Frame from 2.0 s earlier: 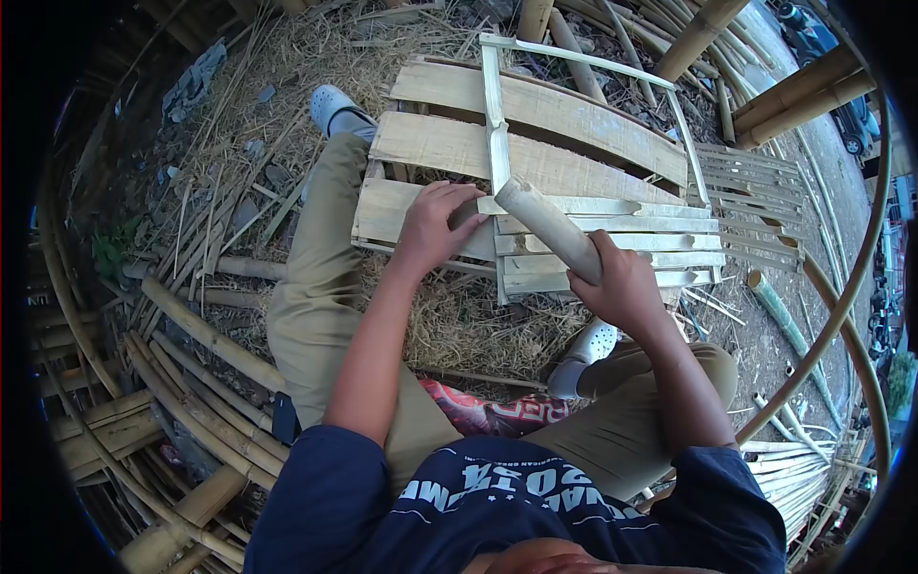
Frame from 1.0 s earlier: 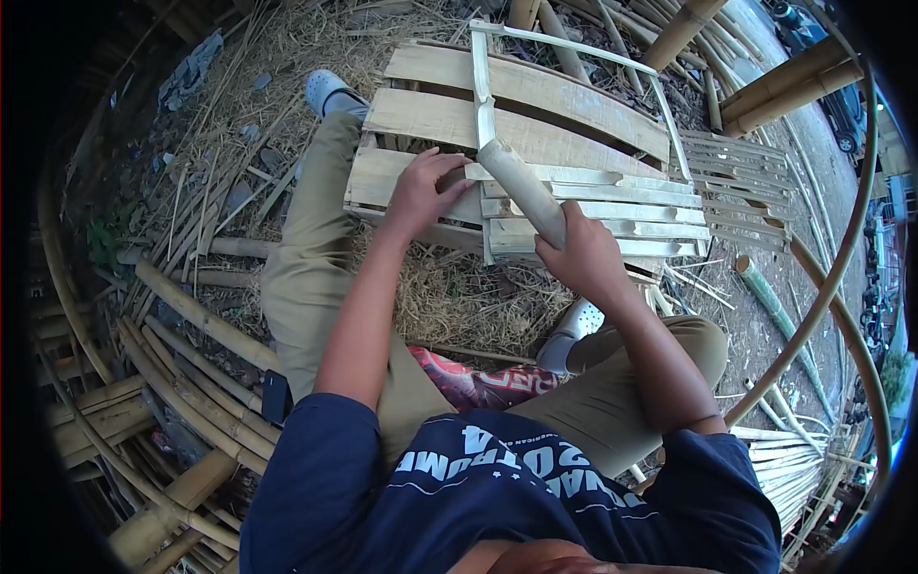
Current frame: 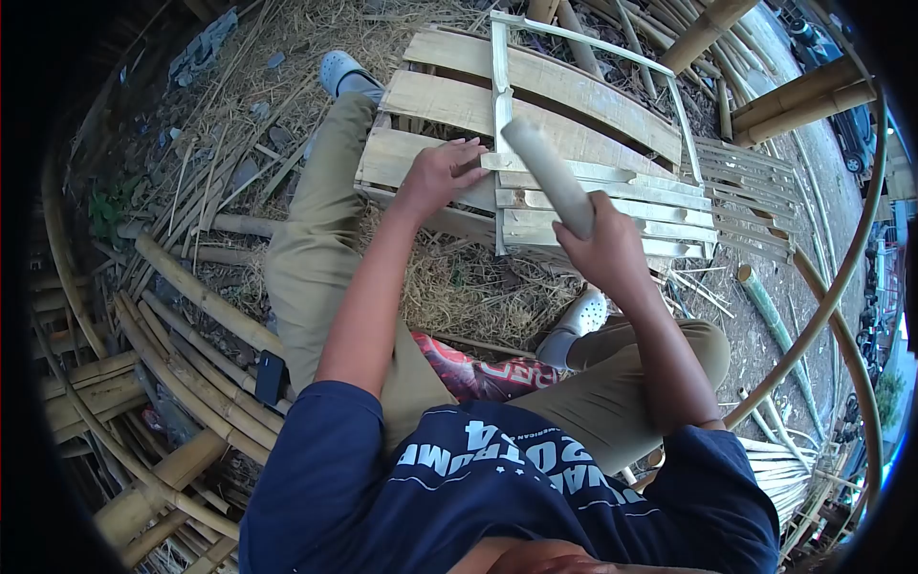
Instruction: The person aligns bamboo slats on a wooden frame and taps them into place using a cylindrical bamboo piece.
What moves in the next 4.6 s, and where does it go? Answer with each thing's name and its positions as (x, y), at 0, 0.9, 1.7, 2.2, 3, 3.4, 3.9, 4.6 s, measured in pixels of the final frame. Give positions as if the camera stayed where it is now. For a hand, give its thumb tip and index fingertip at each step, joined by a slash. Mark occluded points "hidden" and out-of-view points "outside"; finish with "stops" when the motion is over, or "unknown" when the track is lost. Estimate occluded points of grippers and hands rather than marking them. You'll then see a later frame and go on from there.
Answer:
thick cylindrical bamboo piece: (551, 179) (541, 176) (573, 146) (547, 184) (557, 184) (553, 167) (551, 154) (553, 158)
long flat bamboo slat: (600, 174) (590, 160) (591, 153) (599, 162) (610, 172) stops
left hand: (484, 170)/(486, 146) (491, 145)/(490, 127) (486, 149)/(490, 127) (480, 152)/(490, 130) (509, 235)/(515, 189) (503, 215)/(504, 178) stops
right hand: (564, 222)/(589, 207) (544, 224)/(575, 199) (576, 199)/(599, 167) (559, 230)/(577, 193) (560, 224)/(587, 187) (567, 209)/(580, 157) (557, 202)/(572, 144) (561, 202)/(572, 139)

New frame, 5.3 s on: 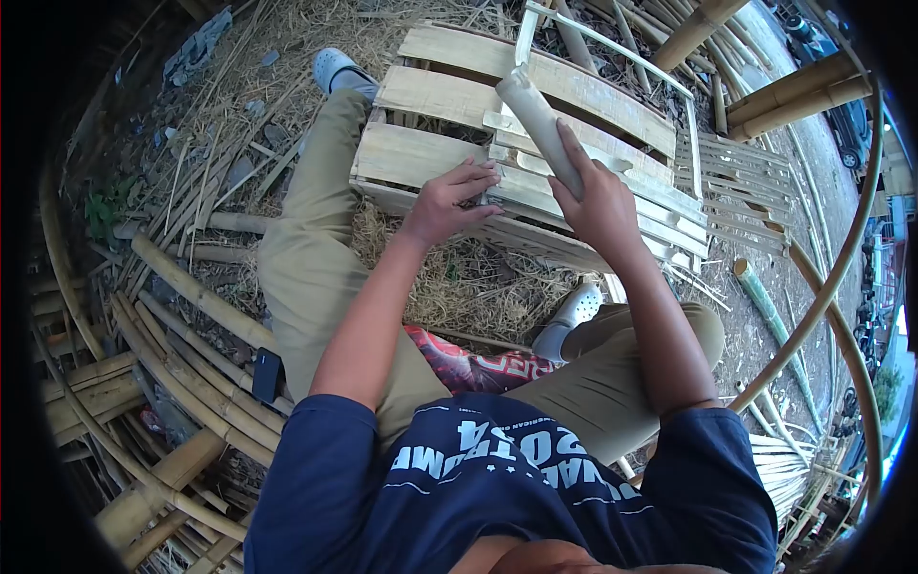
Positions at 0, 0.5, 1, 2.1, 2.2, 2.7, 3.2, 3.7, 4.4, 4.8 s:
thick cylindrical bamboo piece: (545, 133) (553, 143) (553, 152) (553, 163) (552, 157) (554, 159) (604, 127) (554, 160) (549, 161) (550, 170)
left hand: (497, 213)/(499, 178) (497, 219)/(500, 185) (499, 228)/(508, 193) (497, 225)/(506, 198) stops
right hand: (553, 183)/(560, 120) (563, 191)/(571, 131) (560, 198)/(572, 136) (568, 207)/(572, 146) (564, 208)/(568, 146) (566, 206)/(569, 144) (579, 179)/(625, 122) (566, 207)/(572, 147) (563, 209)/(574, 148) (550, 203)/(575, 153)

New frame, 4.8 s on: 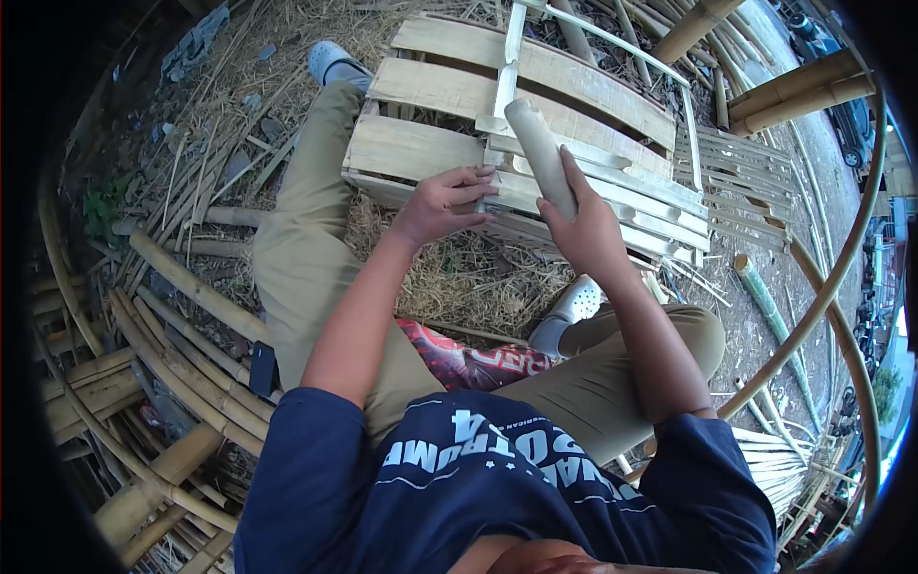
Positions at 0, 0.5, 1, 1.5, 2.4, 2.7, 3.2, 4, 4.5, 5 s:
thick cylindrical bamboo piece: (544, 161) (558, 152) (559, 145) (562, 179) (562, 177) (575, 156) (563, 162) (550, 165) (543, 173) (537, 172)
long flat bamboo slat: (598, 155) (598, 155) (598, 155) (598, 155) (578, 135) (574, 130) (563, 127) (576, 126) stops
left hand: (487, 221)/(496, 191) (486, 217)/(494, 187) (484, 223)/(494, 193) (488, 221)/(496, 192) (489, 176)/(492, 141) stops
right hand: (544, 195)/(570, 144) (559, 201)/(579, 144) (561, 191)/(583, 132) (571, 216)/(580, 165) (562, 199)/(575, 163) (587, 193)/(590, 144) (578, 201)/(578, 153) (570, 211)/(564, 151) (550, 220)/(558, 160) (541, 216)/(556, 161)

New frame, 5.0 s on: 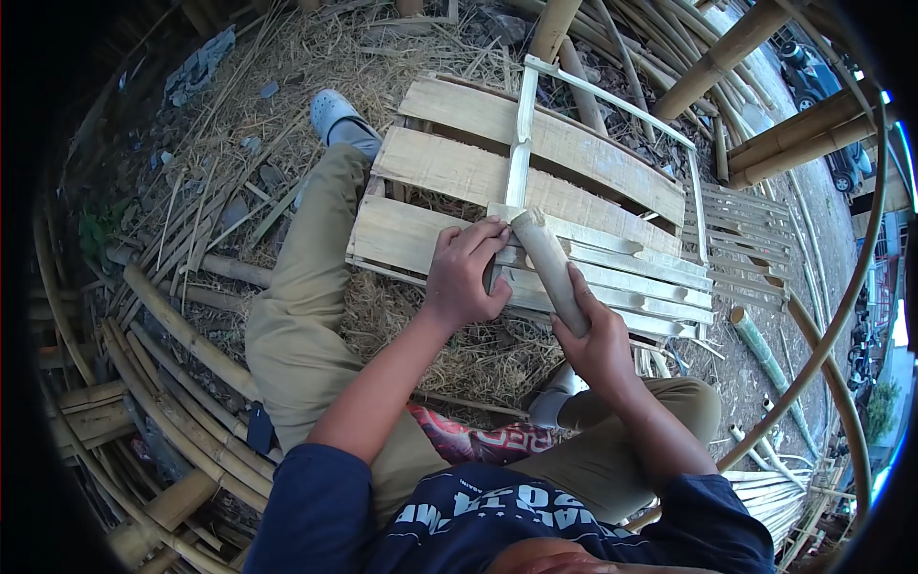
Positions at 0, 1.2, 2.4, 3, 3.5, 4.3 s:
thick cylindrical bamboo piece: (554, 274) (576, 244) (574, 224) stops
long flat bamboo slat: (605, 241) (632, 253) (625, 249) stops
left hand: (501, 278)/(503, 239) (532, 229)/(507, 214) (522, 215)/(516, 175) (523, 211)/(514, 177) (539, 233)/(512, 179) (525, 214)/(508, 181)
right hand: (556, 320)/(574, 263) (568, 286)/(594, 235) (568, 276)/(590, 264) stops

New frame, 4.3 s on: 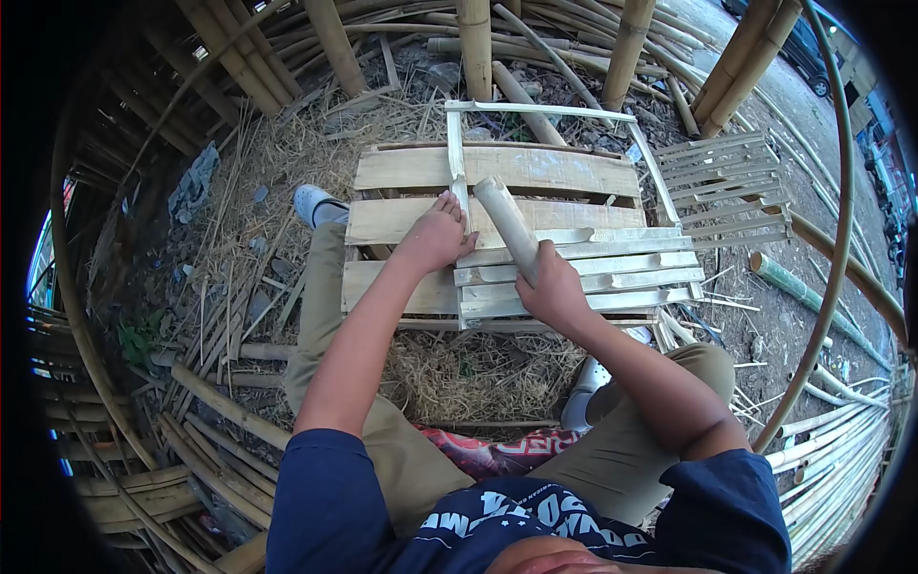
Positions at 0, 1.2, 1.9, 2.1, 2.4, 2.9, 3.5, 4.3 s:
thick cylindrical bamboo piece: (512, 231) (513, 232) (506, 269) (511, 238) (510, 237) (516, 259) stops
left hand: (474, 239)/(455, 216) (475, 315)/(453, 262) (483, 313)/(474, 286) (467, 308)/(467, 279) (467, 316)/(471, 289) (471, 326)/(474, 301) (478, 312)/(472, 282) (466, 310)/(471, 293)
right hand: (523, 277)/(541, 261) (515, 279)/(540, 261) (534, 306)/(536, 262) (530, 287)/(538, 225) (529, 289)/(540, 221) (542, 295)/(530, 243) (537, 303)/(527, 245) (532, 299)/(523, 247)

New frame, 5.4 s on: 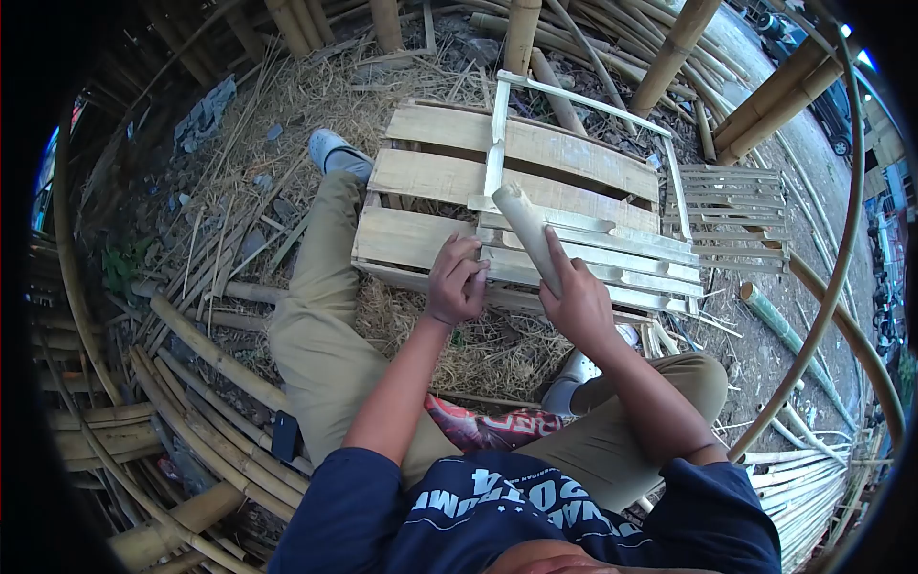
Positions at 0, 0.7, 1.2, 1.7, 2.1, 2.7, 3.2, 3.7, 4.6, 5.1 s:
thick cylindrical bamboo piece: (534, 241) (529, 240) (525, 225) (540, 214) (581, 191) (563, 198) (570, 216) (551, 245) (545, 219) (540, 218)
left hand: (480, 266)/(483, 261) (478, 265)/(479, 267) (480, 264)/(479, 266) (480, 262)/(478, 265) (481, 265)/(477, 268) (481, 265)/(480, 262) (489, 283)/(480, 269) (485, 290)/(475, 274) (493, 251)/(481, 252) (507, 208)/(492, 173)
right hand: (544, 285)/(548, 225) (546, 281)/(543, 226) (552, 272)/(567, 211) (542, 263)/(566, 205) (558, 243)/(610, 190) (544, 261)/(592, 201) (562, 257)/(589, 210) (555, 265)/(572, 233) (543, 266)/(572, 244) (536, 265)/(561, 246)

